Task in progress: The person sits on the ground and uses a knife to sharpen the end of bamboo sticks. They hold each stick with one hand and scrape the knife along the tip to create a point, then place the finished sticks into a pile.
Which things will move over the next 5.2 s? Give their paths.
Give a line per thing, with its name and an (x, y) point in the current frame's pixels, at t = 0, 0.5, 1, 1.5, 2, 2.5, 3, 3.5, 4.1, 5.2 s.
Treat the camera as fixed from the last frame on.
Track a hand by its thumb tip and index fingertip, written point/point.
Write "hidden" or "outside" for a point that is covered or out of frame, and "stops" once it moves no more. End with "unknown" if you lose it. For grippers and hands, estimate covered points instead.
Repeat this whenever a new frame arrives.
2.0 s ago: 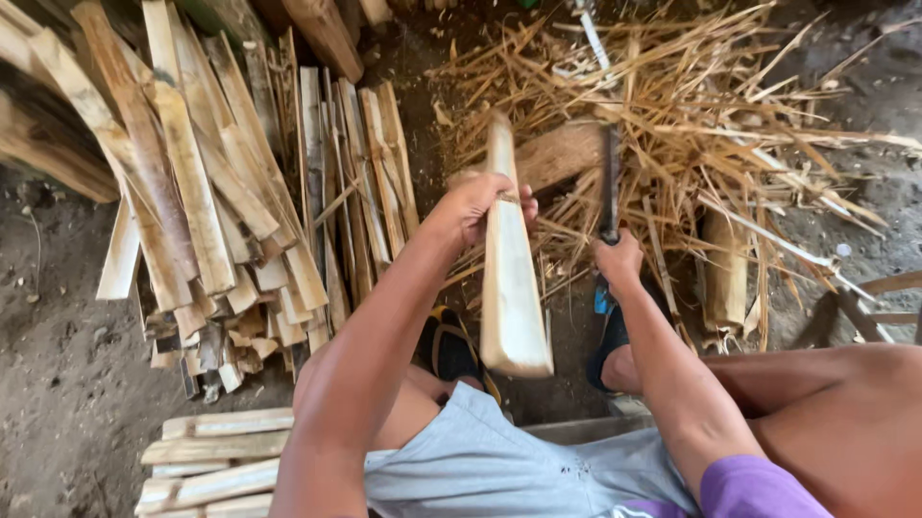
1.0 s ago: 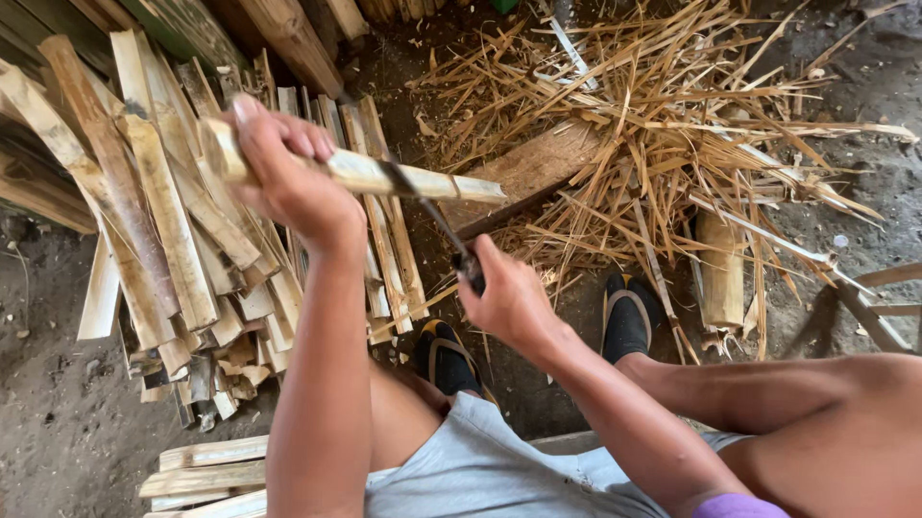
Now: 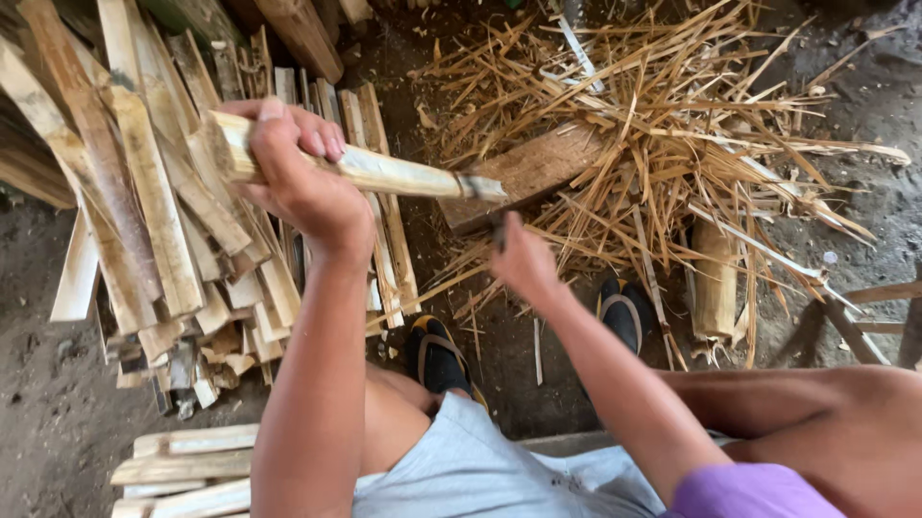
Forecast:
long dark knife with blue handle end: (486, 209) (506, 208) (509, 218) (450, 197) (507, 218) (525, 221) (476, 178) (475, 186) (442, 166) (442, 188)
pale split bamboo slat: (367, 170) (360, 159) (352, 184) (350, 164) (353, 163) (360, 134) (370, 148) (364, 159) (346, 152) (327, 164)
left hand: (278, 108)/(278, 116) (260, 99)/(259, 109) (247, 127)/(257, 143) (249, 102)/(261, 108) (256, 108)/(264, 119) (272, 69)/(312, 70) (339, 98)/(355, 129) (325, 96)/(336, 114) (300, 101)/(311, 123) (245, 116)/(259, 134)
right hand: (493, 247)/(503, 225) (517, 245)/(526, 214) (519, 262)/(527, 241) (487, 261)/(498, 240) (518, 267)/(531, 239) (531, 268)/(540, 256) (495, 251)/(507, 248) (495, 256)/(502, 243) (486, 254)/(496, 242) (487, 260)/(499, 246)

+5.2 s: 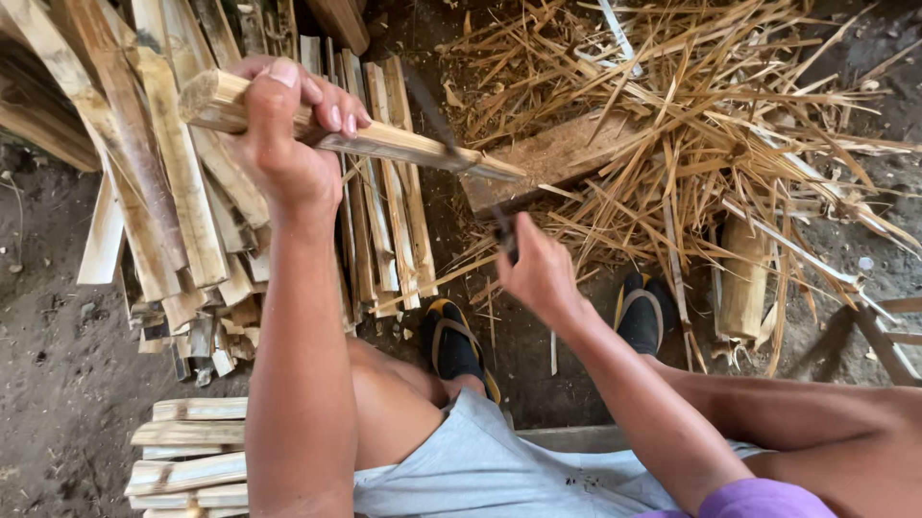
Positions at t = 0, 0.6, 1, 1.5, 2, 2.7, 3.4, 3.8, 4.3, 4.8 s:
long dark knife with blue handle end: (468, 173) (540, 195) (466, 172) (533, 195) (514, 199) (466, 146) (503, 178) (539, 203) (466, 150) (473, 152)
pale split bamboo slat: (360, 138) (362, 132) (363, 131) (358, 124) (367, 127) (404, 107) (387, 104) (377, 102) (396, 109) (384, 113)
left hand: (284, 83)/(296, 102) (269, 59)/(290, 87) (294, 55)/(309, 84) (267, 47)/(288, 88) (270, 34)/(294, 60) (400, 55)/(357, 41) (353, 25)/(306, 14) (299, 8)/outside (360, 25)/(287, 6) (316, 32)/(261, 20)
right hand: (508, 250)/(521, 236) (542, 233)/(557, 211) (491, 241)/(507, 225) (538, 242)/(548, 223) (517, 242)/(533, 218) (506, 262)/(520, 255) (518, 244)/(528, 236) (540, 246)/(555, 225) (494, 241)/(507, 213) (503, 257)/(514, 247)

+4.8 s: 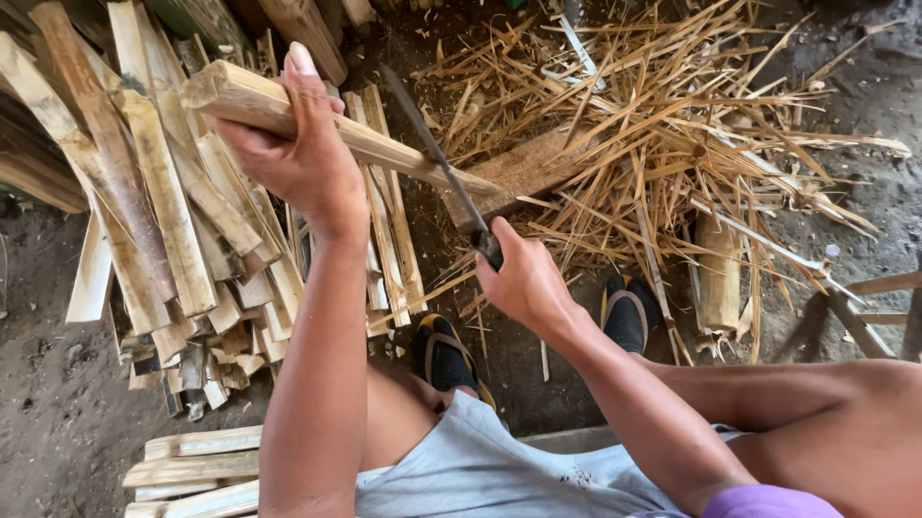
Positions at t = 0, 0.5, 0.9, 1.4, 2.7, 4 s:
long dark knife with blue handle end: (449, 173) (429, 185) (441, 177) (465, 191) (500, 198) (507, 208)
pale split bamboo slat: (360, 141) (358, 145) (359, 144) (348, 138) (363, 122) (413, 102)
left hand: (292, 70)/(240, 61) (314, 72)/(244, 56) (313, 74)/(238, 63) (309, 79)/(306, 82) (335, 41)/(335, 49) (462, 126)/(440, 115)
right hand: (485, 270)/(495, 260) (485, 268)/(494, 252) (490, 270)/(499, 251) (501, 261)/(512, 234) (523, 253)/(527, 245) (501, 249)/(513, 243)

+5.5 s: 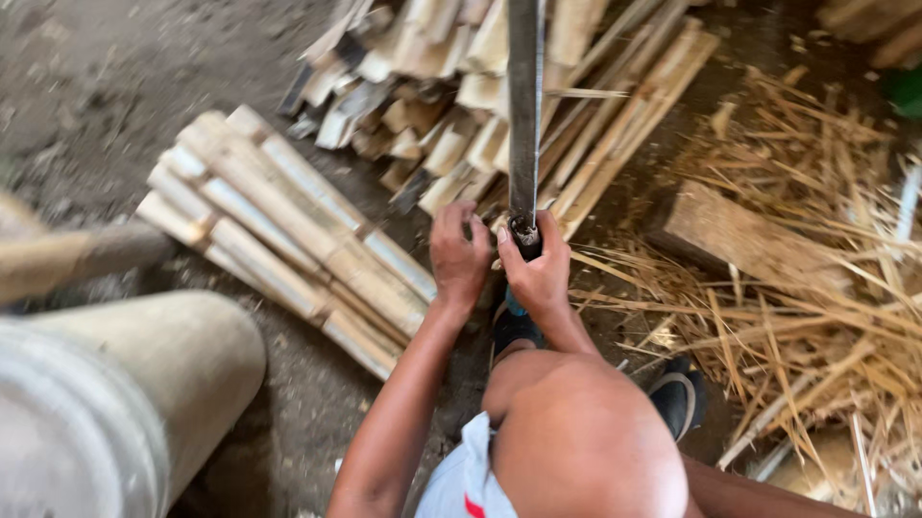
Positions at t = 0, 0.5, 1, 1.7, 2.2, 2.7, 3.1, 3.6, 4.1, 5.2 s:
long dark knife with blue handle end: (524, 144) (649, 213) (660, 238) (829, 293) (889, 336) outside outside outside (899, 321) (871, 294)
pale split bamboo slat: (622, 115) (622, 115) (621, 136) (751, 99) (813, 148) (816, 300) (809, 302) (812, 299) (799, 288) (790, 261)
left hand: (476, 222)/(471, 209) (578, 217)/(573, 199) (588, 209)/(573, 208) (838, 146)/(839, 125) outside outside outside outside outside outside
right hand: (502, 234)/(515, 229) (609, 252)/(618, 260) (625, 269)/(631, 277) (757, 329)/(760, 334) (797, 392)/(796, 404) outside (824, 502)/(852, 501) (872, 510)/(919, 503) (827, 431)/(878, 426) (807, 406)/(830, 402)

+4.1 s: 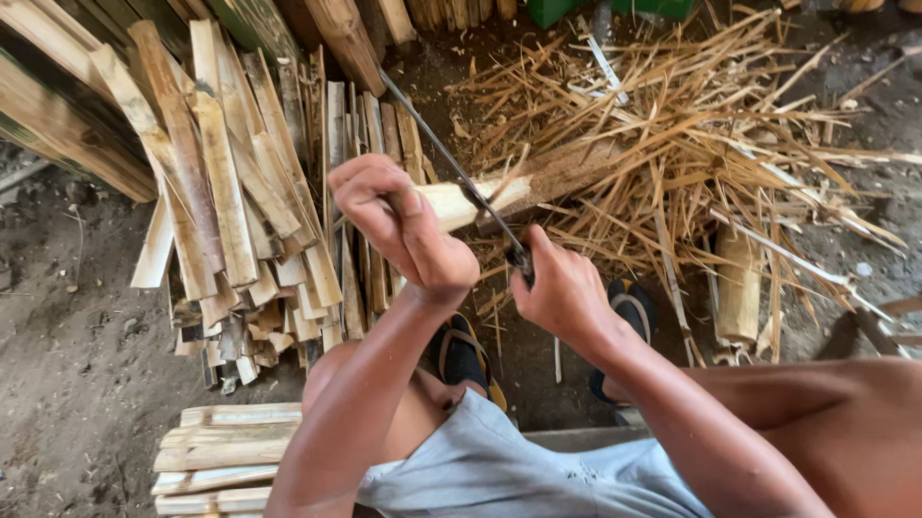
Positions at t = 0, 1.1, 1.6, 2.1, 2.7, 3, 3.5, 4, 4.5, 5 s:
long dark knife with blue handle end: (468, 187) (464, 177) (519, 205) (525, 200) (502, 192) (521, 196) (535, 205) (581, 209) (471, 240) (467, 210)
pale split bamboo slat: (444, 206) (431, 190) (415, 174) (406, 150) (389, 147) (391, 144) (415, 114) (413, 141) (457, 212) (440, 219)
left hand: (402, 189)/(399, 189) (379, 173)/(368, 168) (332, 133)/(332, 140) (325, 107)/(333, 111) (281, 94)/(284, 96) (284, 96)/(291, 100) (336, 40)/(351, 50) (331, 89)/(358, 87) (399, 213)/(386, 204) (399, 224)/(389, 211)
right hand: (514, 272)/(532, 241) (511, 262)/(522, 245) (529, 239)/(535, 225) (532, 240)/(546, 211) (522, 246)/(530, 236) (525, 240)/(537, 216) (538, 252)/(554, 228) (575, 250)/(585, 244) (510, 299)/(525, 279) (500, 289)/(517, 270)

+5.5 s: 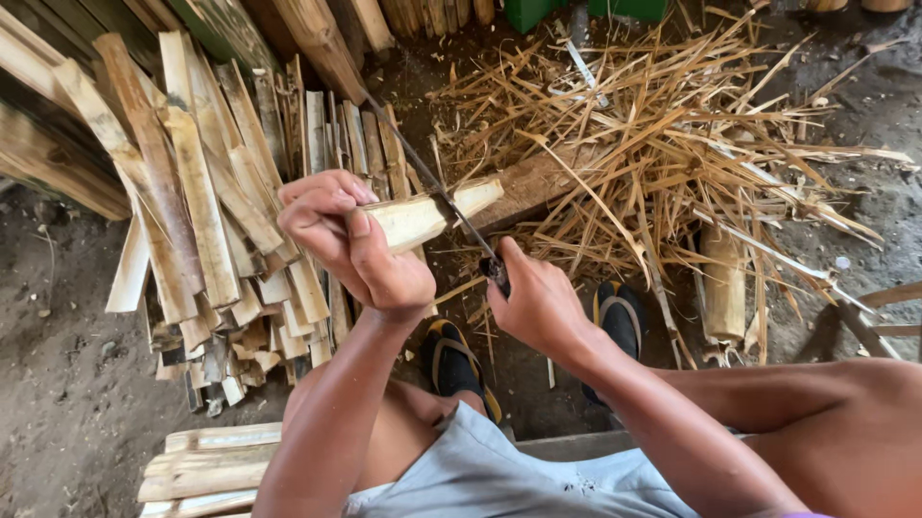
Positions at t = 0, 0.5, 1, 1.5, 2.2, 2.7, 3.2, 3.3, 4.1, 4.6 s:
long dark knife with blue handle end: (449, 201) (488, 223) (416, 210) (406, 214) (441, 207) (514, 214) (507, 210) (487, 207) (511, 227) (528, 228)
pale split bamboo slat: (418, 220) (392, 218) (362, 202) (372, 205) (361, 191) (356, 183) (357, 185) (358, 177) (356, 177) (405, 208)
left hand: (355, 208)/(341, 202) (304, 202)/(283, 193) (258, 196)/(264, 189) (295, 203)/(305, 193) (247, 181)/(282, 175) (222, 171)/(268, 178) (221, 168)/(261, 167) (228, 169)/(273, 169) (225, 157)/(269, 144) (291, 147)/(335, 157)
right hand: (486, 276)/(504, 255) (509, 279)/(519, 256) (468, 294)/(482, 272) (473, 289)/(483, 266) (485, 268)/(493, 259) (524, 262)/(539, 232) (520, 259)/(526, 245) (511, 258)/(521, 240) (518, 270)/(530, 260) (541, 284)/(552, 278)

